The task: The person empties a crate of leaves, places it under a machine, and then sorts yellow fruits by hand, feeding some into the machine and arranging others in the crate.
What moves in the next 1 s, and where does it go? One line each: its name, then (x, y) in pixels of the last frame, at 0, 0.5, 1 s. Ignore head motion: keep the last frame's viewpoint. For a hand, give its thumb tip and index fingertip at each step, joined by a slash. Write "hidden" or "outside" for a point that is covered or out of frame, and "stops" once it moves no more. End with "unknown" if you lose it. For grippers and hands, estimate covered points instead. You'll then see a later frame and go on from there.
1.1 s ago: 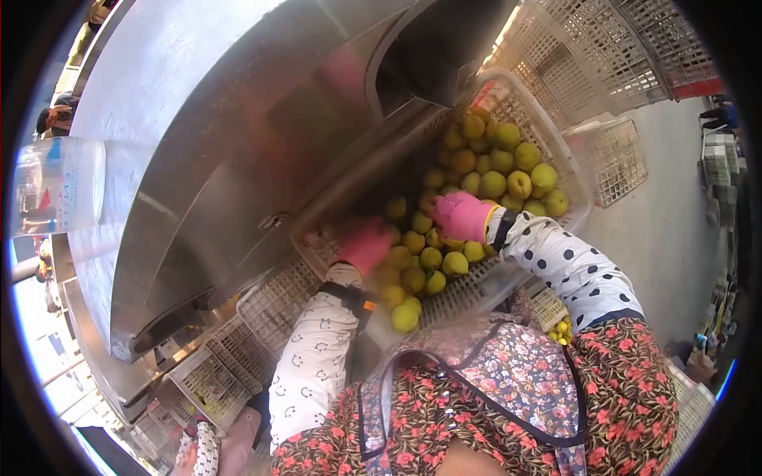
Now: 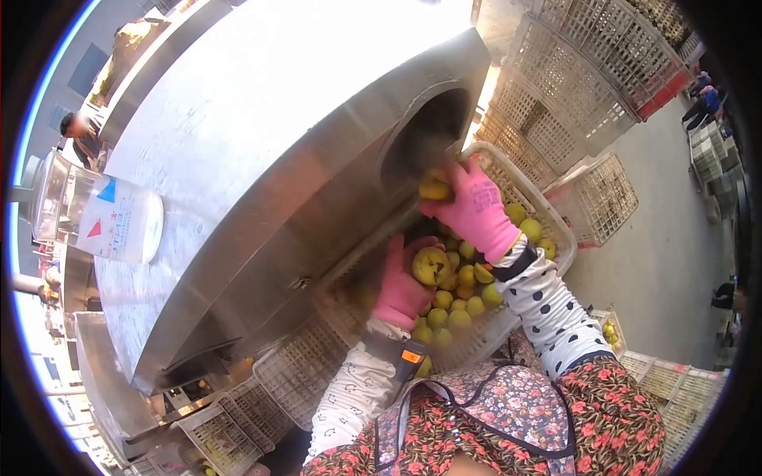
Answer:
yellow-green fruit with dark blemish: (431, 265) (414, 234) (424, 159)
left hand: (427, 255)/(433, 240) (398, 237)/(416, 215) (378, 281)/(381, 260)
right hand: (426, 207)/(440, 163) (409, 255)/(417, 202) (412, 180)/(427, 149)

